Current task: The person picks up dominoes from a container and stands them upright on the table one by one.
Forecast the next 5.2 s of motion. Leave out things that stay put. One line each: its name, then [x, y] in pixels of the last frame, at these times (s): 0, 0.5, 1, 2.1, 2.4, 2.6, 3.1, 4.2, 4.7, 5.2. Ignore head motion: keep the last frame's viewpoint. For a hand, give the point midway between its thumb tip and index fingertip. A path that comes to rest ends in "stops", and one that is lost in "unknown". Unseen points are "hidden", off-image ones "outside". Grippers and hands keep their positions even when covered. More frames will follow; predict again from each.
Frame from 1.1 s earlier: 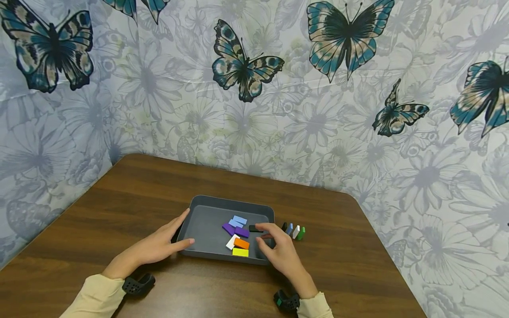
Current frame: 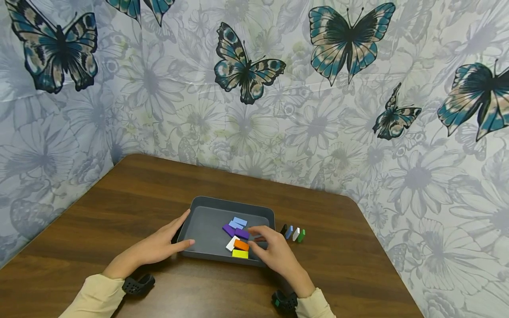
orange domino: [242, 246] [242, 246] [239, 244] [241, 245] [241, 245] [241, 245] [242, 241] [246, 236] [249, 234] [252, 232]
right hand: [247, 240] [241, 243] [238, 246] [237, 249] [238, 249] [238, 249] [238, 245] [245, 241] [248, 238] [250, 237]

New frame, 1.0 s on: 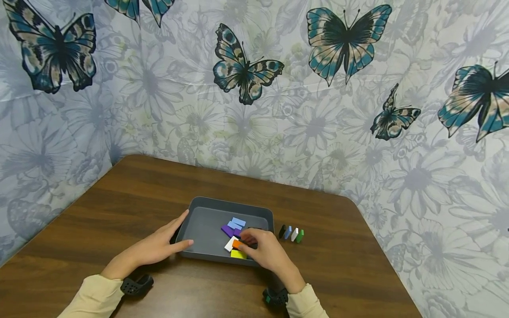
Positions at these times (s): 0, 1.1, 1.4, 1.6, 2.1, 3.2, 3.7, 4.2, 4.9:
orange domino: [238, 245] [239, 245] [240, 245] [240, 245] [241, 241] [245, 236] [248, 234] [250, 233] [260, 229]
right hand: [237, 246] [236, 249] [237, 249] [237, 249] [237, 246] [243, 241] [247, 238] [249, 237] [259, 232]

